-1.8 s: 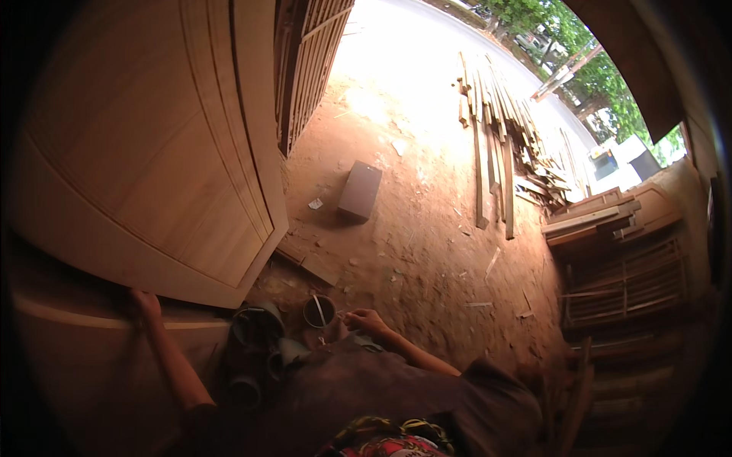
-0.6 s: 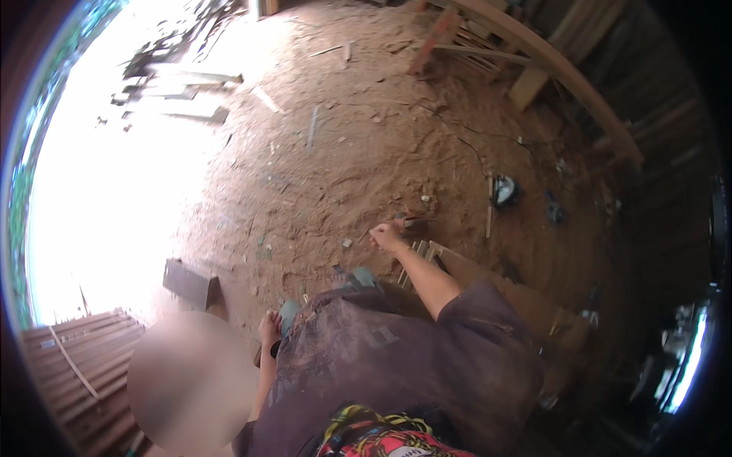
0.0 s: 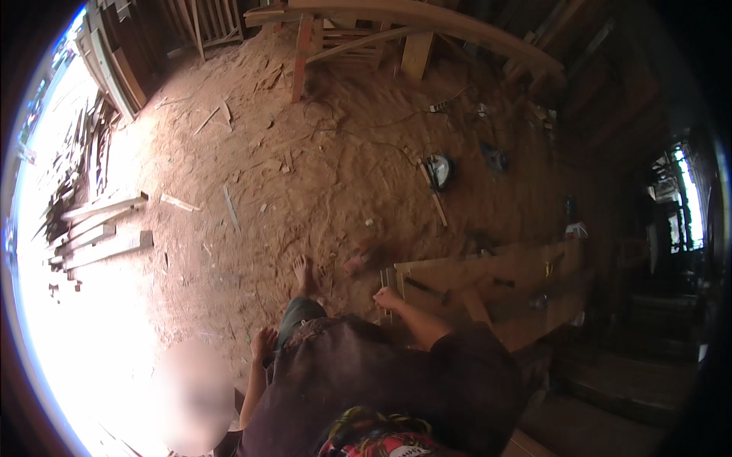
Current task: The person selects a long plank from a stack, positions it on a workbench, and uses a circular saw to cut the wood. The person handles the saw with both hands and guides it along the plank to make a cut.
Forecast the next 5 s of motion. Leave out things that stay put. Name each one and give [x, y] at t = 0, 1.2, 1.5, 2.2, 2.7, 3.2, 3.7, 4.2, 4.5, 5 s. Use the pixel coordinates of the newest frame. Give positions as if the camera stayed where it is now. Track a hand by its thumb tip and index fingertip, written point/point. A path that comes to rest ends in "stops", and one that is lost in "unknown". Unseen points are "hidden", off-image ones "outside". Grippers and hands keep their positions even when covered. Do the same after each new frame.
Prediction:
long wooden plank: [421, 14] [421, 14] [421, 14] [421, 14] [421, 14] [459, 30] [456, 27] [456, 22] stops
left hand: [261, 328]/[262, 324] [340, 147]/[340, 151] [352, 132]/[354, 132] [394, 92]/[395, 97] [398, 68]/[395, 71] [441, 31]/[435, 23] [445, 42]/[437, 29] [446, 43]/[440, 30] stops
right hand: [366, 295]/[368, 301] [428, 199]/[427, 201] [455, 155]/[449, 157] [457, 149]/[458, 153] [444, 107]/[445, 111] [480, 49]/[479, 50] stops

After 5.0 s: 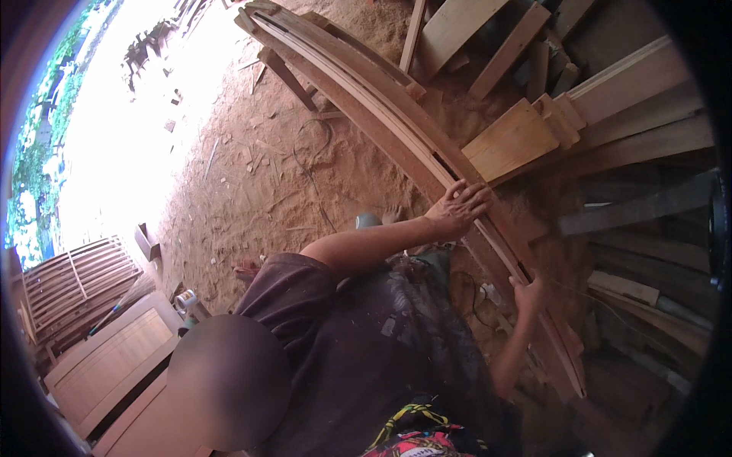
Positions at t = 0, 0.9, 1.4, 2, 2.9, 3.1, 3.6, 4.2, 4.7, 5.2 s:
long wooden plank: [478, 217] [504, 241] [530, 275] [525, 269] [506, 258] [521, 256] [527, 273] [508, 250] [532, 249] [497, 271]
left hand: [469, 220]/[489, 200] [458, 221]/[470, 204] [483, 246]/[510, 211] [468, 230]/[498, 193] [450, 220]/[482, 203] [471, 206]/[488, 196] [478, 221]/[493, 209] [447, 210]/[466, 189] [457, 183]/[475, 164] [413, 221]/[451, 191]
right hand: [512, 278]/[532, 267] [502, 283]/[516, 264] [518, 290]/[546, 260] [512, 294]/[543, 263] [513, 303]/[534, 272] [526, 292]/[540, 269] [526, 300]/[541, 282] [520, 308]/[533, 289] [533, 288]/[544, 269] [505, 309]/[523, 294]

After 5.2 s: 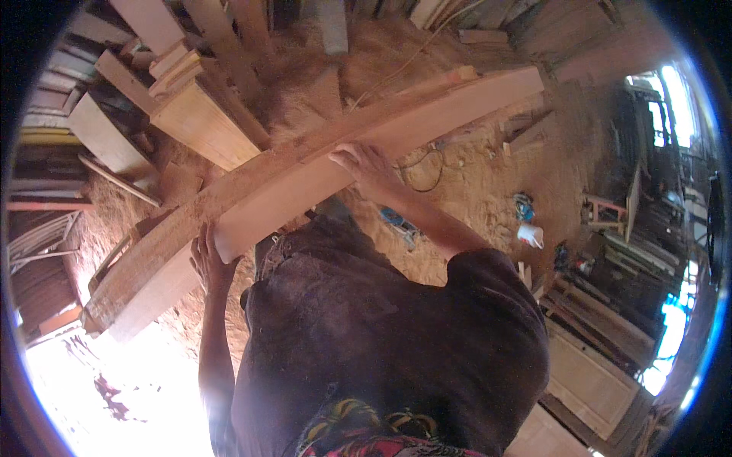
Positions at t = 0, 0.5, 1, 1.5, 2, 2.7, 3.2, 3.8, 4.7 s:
long wooden plank: [286, 194] [260, 216] [247, 195] [222, 208] [254, 189] [295, 151] [298, 156] [301, 159] [251, 181]
left hand: [238, 258]/[210, 223] [254, 253]/[224, 211] [247, 230]/[221, 188] [194, 249]/[166, 226] [189, 255]/[159, 218] [244, 215]/[221, 161] [268, 200]/[245, 154] [261, 201]/[242, 160] [265, 205]/[239, 155]
right hand: [354, 175]/[335, 155] [368, 175]/[345, 136] [373, 164]/[346, 114] [285, 197]/[259, 158] [283, 205]/[257, 155] [272, 196]/[246, 153] [276, 201]/[252, 158] [273, 202]/[250, 157] [282, 193]/[255, 147]

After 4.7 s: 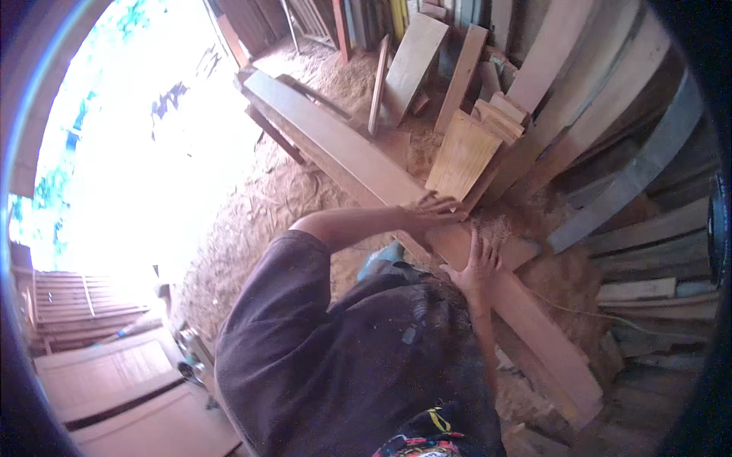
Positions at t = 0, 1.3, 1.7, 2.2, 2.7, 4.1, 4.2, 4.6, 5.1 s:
long wooden plank: [446, 234] [451, 258] [461, 256] [471, 252] [467, 251] [450, 221] [452, 220] [463, 207] [463, 207]
left hand: [427, 253]/[464, 215] [414, 238]/[440, 204] [415, 232]/[441, 197] [417, 229]/[441, 192] [419, 230]/[442, 192] [425, 227]/[449, 189] [428, 227]/[452, 189] [435, 232]/[459, 193] [434, 230]/[460, 188]
right hand: [444, 266]/[478, 229] [438, 270]/[469, 232] [437, 266]/[467, 226] [444, 259]/[470, 220] [443, 260]/[471, 220] [442, 286]/[470, 289] [429, 302]/[454, 312] [314, 326]/[315, 328] [359, 345]/[362, 345]

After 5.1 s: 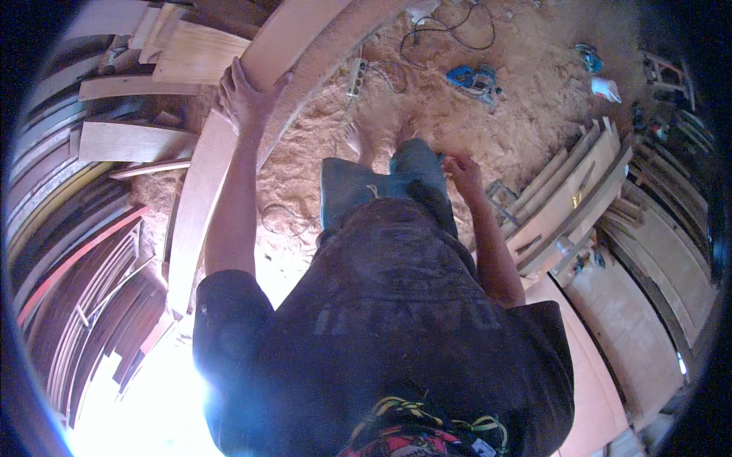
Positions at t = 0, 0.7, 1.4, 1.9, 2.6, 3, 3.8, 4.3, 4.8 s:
blue corded wood router: [475, 82] [475, 82] [475, 82] [475, 82] [474, 86] [508, 87] [558, 114] [579, 122] [585, 120]
left hand: [292, 78]/[237, 56] [339, 117]/[293, 106] [469, 93]/[457, 86] [467, 83]/[466, 80] [447, 95]/[442, 89] [483, 90]/[491, 84] [531, 97]/[519, 91] [546, 98]/[556, 82] [555, 122]/[568, 118]
right hand: [445, 162]/[445, 158] [479, 173]/[479, 173] [470, 174]/[468, 175] [455, 157]/[455, 160] [476, 172]/[478, 172] [479, 157]/[479, 157] [508, 114]/[517, 107] [534, 110]/[543, 109] [529, 108]/[541, 97]

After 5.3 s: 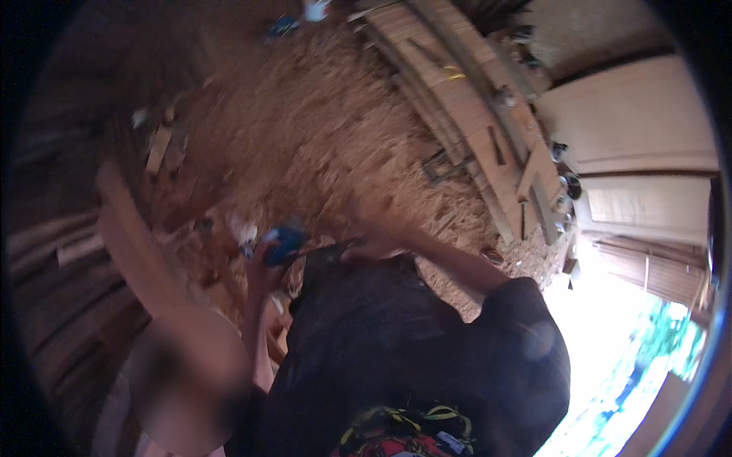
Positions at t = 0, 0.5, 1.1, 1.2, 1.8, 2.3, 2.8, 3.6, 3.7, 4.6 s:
blue corded wood router: [278, 244] [271, 261] [278, 262] [282, 255] [320, 185] [312, 216] [343, 203] [296, 241] [309, 228] [296, 253]
left hand: [293, 256]/[276, 242] [281, 271]/[267, 265] [305, 295]/[275, 285] [318, 298]/[282, 283] [299, 218]/[284, 223] [315, 229]/[294, 236] [331, 295]/[297, 260] [297, 300]/[268, 288] [311, 326]/[277, 288] [296, 268]/[285, 275]
right hand: [345, 257]/[347, 244] [434, 146]/[439, 140] [308, 108]/[307, 105] [286, 151]/[285, 149] [334, 268]/[334, 269] [381, 128]/[375, 123] [296, 257]/[292, 258] [302, 127]/[297, 125] [272, 145]/[268, 142] [352, 203]/[342, 205]

